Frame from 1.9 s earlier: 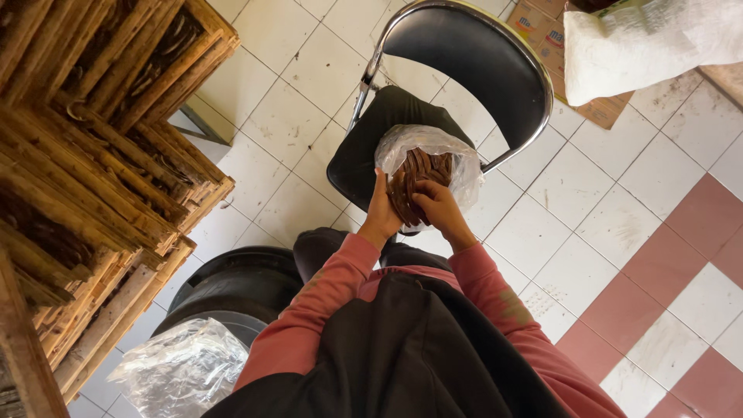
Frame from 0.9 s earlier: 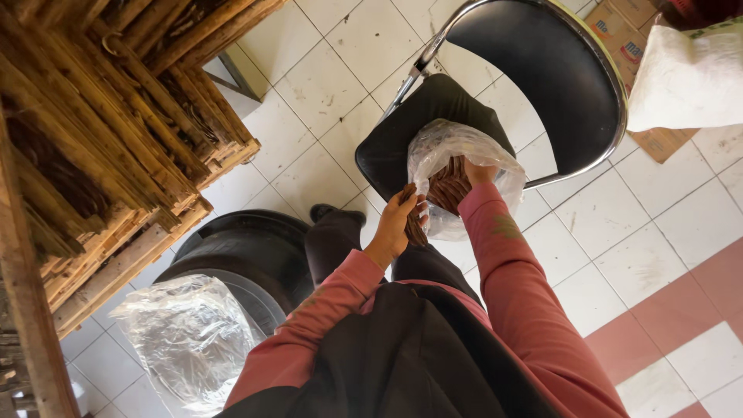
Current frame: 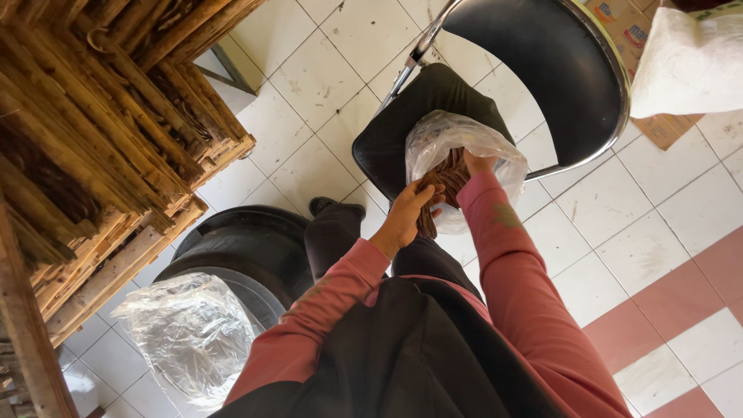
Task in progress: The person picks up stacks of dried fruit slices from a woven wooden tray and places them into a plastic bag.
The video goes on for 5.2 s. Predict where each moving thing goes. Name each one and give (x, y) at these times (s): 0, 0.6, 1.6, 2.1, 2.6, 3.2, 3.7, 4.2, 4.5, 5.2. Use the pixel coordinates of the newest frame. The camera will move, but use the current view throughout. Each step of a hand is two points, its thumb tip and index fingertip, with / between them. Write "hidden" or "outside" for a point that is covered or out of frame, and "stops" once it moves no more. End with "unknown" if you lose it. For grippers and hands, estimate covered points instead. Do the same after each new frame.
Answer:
stack of dried fruit slices: (427, 208) (431, 193) (426, 186) (418, 193) (419, 192) (431, 186) (435, 191) (431, 187) (425, 182) (413, 162)
left hand: (430, 187)/(435, 179) (419, 166)/(432, 164) (419, 172)/(423, 165) (415, 174)/(421, 167) (416, 176)/(421, 168) (423, 177)/(430, 163) (434, 175)/(428, 167) (431, 177)/(427, 168) (428, 172)/(424, 164) (426, 164)/(415, 153)
right hand: (467, 130)/(470, 127) (461, 138)/(466, 138) (456, 183)/(453, 167) (472, 124)/(474, 120) (474, 127)/(475, 124) (470, 120)/(472, 116) (439, 193)/(440, 178) (469, 143)/(465, 135) (472, 115)/(471, 112) (454, 156)/(441, 150)

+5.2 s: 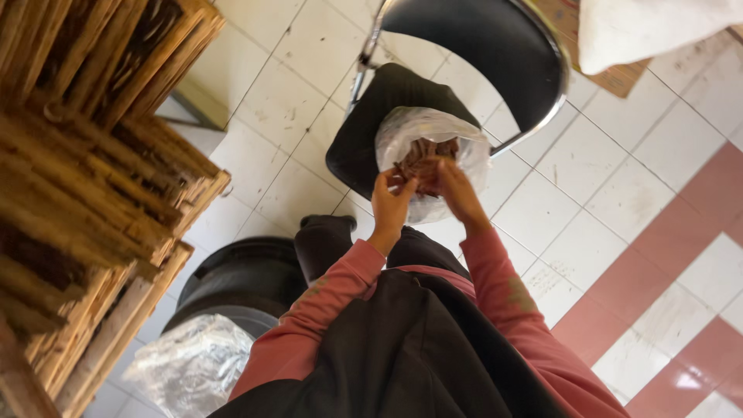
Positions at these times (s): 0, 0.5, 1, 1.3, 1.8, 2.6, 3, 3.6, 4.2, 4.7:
clear plastic bag: (432, 158) (466, 199) (476, 202) (471, 197) (466, 188) (461, 185) (447, 174) hidden hidden hidden
left hand: (414, 181)/(402, 170) (443, 174)/(452, 134) (458, 144)/(474, 130) (462, 143)/(480, 130) (465, 142)/(482, 128) (472, 142)/(483, 122) (398, 213)/(395, 192) outside outside outside
right hand: (443, 167)/(429, 163) (460, 203)/(455, 194) (442, 167)/(452, 151) (452, 164)/(452, 152) (442, 150)/(447, 146) (437, 157)/(453, 144) (440, 155)/(447, 143) (186, 374)/(176, 374) outside outside

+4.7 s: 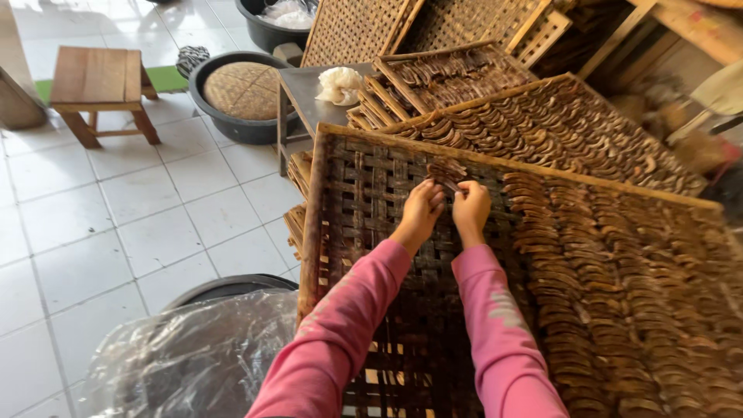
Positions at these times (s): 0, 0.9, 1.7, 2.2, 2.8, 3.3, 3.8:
stack of dried fruit slices: (446, 175) (438, 181) (439, 186) (429, 183) stops
left hand: (430, 183)/(431, 182) (432, 173)/(431, 163) (422, 167)/(431, 164) (407, 167)/(416, 158) (427, 173)/(416, 161) (411, 169)/(420, 162) (409, 165)/(423, 163)
right hand: (459, 189)/(462, 184) (473, 175)/(475, 161) (484, 152)/(484, 149) (462, 162)/(461, 159) (468, 177)/(471, 162) (476, 161)/(479, 157) (461, 153)/(461, 151)

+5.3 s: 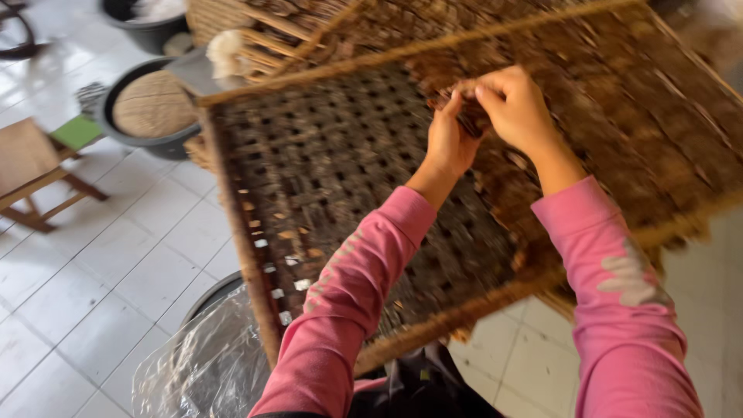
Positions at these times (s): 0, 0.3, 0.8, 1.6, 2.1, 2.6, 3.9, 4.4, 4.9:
stack of dried fruit slices: (467, 114) (591, 176) (670, 409) outside outside outside outside outside outside
left hand: (453, 92)/(468, 86) (585, 158)/(596, 146) (683, 412)/(680, 406) outside outside outside outside outside outside
right hand: (478, 88)/(469, 85) (651, 172)/(656, 156) outside outside outside outside outside outside outside

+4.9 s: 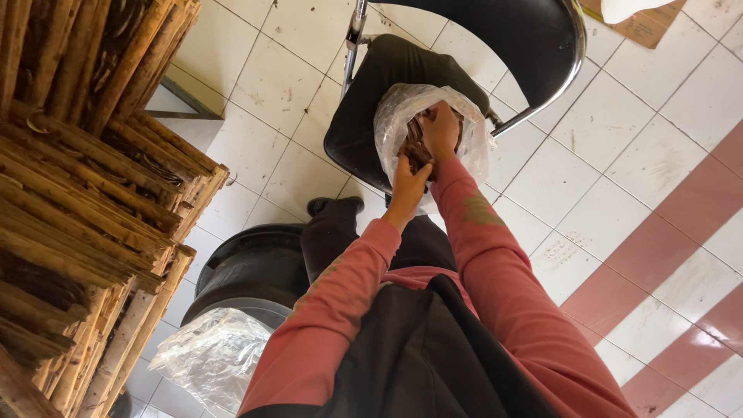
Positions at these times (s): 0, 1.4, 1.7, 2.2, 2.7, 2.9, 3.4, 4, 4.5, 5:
stack of dried fruit slices: (416, 151) (426, 150) (418, 155) (417, 140) (416, 137) (419, 134) hidden hidden hidden hidden
left hand: (428, 165)/(421, 148) (432, 150)/(429, 146) (407, 146)/(408, 143) (408, 139)/(407, 138) (413, 135)/(413, 126) (413, 138)/(413, 130) (413, 135)/(413, 128) (414, 147)/(418, 143) (425, 159)/(430, 135) (419, 162)/(430, 145)
right hand: (422, 118)/(430, 113) (441, 152)/(445, 135) (441, 122)/(440, 118) (429, 123)/(428, 123) (424, 116)/(424, 119) (420, 129)/(418, 128) (431, 125)/(437, 117) (414, 152)/(420, 142) (432, 150)/(452, 137) (420, 164)/(456, 146)

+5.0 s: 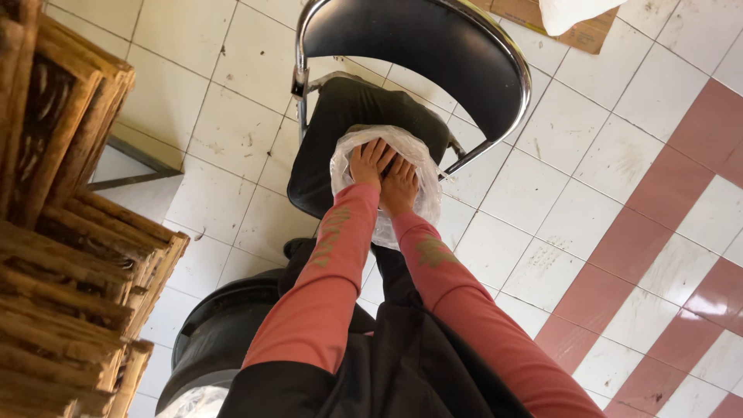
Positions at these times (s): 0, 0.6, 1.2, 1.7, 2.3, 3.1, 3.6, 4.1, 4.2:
clear plastic bag: (385, 180) (384, 191) (409, 218) (416, 257) (383, 380) hidden hidden hidden hidden
left hand: (374, 169)/(382, 149) (388, 195)/(394, 180) (393, 227)/(399, 211) (421, 223)/(407, 208) (303, 383)/(266, 343) outside outside outside outside
right hand: (374, 171)/(406, 147) (377, 174)/(391, 158) (359, 211)/(360, 199) (386, 288)/(382, 271) (288, 358)/(271, 338) outside outside outside outside

